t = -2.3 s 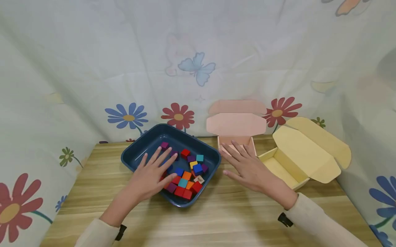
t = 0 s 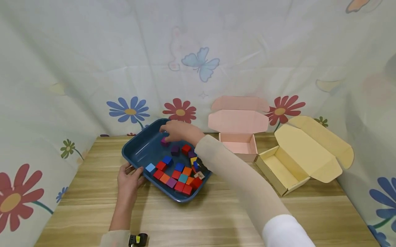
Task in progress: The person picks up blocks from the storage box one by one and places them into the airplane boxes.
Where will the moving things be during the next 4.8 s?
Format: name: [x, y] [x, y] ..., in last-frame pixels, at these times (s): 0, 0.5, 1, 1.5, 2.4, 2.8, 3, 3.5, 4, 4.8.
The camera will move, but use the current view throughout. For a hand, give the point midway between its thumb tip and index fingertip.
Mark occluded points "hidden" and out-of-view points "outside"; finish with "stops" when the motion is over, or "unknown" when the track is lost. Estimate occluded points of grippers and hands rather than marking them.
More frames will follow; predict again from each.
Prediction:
magenta-purple cube block: [165, 142] [164, 141] [163, 141] [167, 137] [173, 129] [188, 128] [201, 127] [238, 136] [263, 149] [286, 183]
right hand: [159, 137] [160, 139] [160, 143] [160, 144] [171, 134] [183, 133] [194, 132] [231, 139] [256, 153] [276, 183]

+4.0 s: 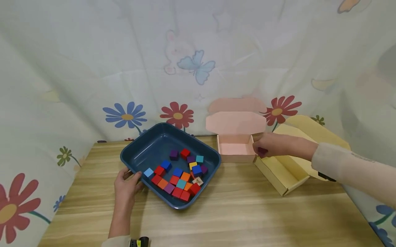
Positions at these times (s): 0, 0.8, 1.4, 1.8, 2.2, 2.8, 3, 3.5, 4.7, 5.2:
magenta-purple cube block: [262, 150] [286, 183] stops
right hand: [255, 154] [276, 183] [268, 174] [244, 158] [218, 156] [178, 152] [172, 150] [169, 149] [169, 158] [167, 155]

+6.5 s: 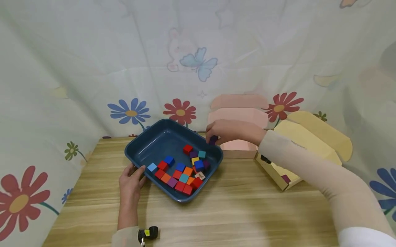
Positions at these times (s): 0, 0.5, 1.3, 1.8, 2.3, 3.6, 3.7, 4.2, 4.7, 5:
dark purple cube block: [213, 141] [243, 146] [281, 163] [279, 169] [280, 172] stops
right hand: [208, 144] [236, 149] [273, 166] [273, 173] [272, 172] [193, 153] [188, 154] [186, 169] [191, 169] [192, 168]

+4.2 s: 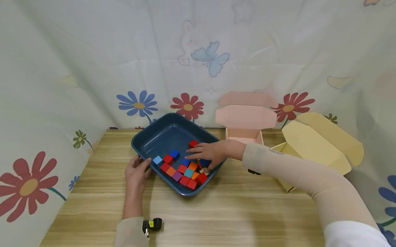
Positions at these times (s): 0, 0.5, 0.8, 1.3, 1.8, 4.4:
blue cube block: [205, 163] [203, 163] [204, 162] [208, 148] [223, 143] [281, 168]
right hand: [191, 164] [196, 165] [198, 163] [202, 150] [217, 145] [270, 158]

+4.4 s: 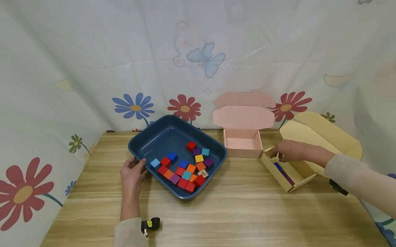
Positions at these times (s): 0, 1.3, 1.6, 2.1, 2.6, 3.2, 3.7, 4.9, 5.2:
red cube block: [200, 180] [200, 180] [199, 180] [197, 178] [195, 175] [204, 157] [220, 148] [275, 148] [275, 153]
right hand: [268, 158] [185, 176] [188, 182] [191, 182] [190, 176] [199, 161] [213, 150] [267, 150] [268, 154]

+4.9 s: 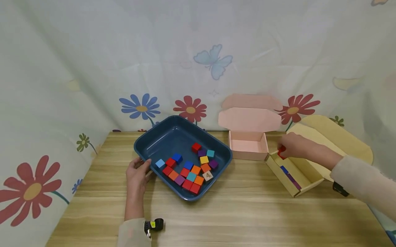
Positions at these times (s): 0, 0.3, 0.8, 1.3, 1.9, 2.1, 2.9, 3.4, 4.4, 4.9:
red cube block: [282, 151] [282, 156] [278, 161] stops
blue cube block: [177, 158] [177, 158] [177, 158] [177, 158] [177, 158] [177, 158] [177, 158] [177, 158] [176, 155] [181, 146]
right hand: [274, 153] [275, 157] [272, 160] unknown

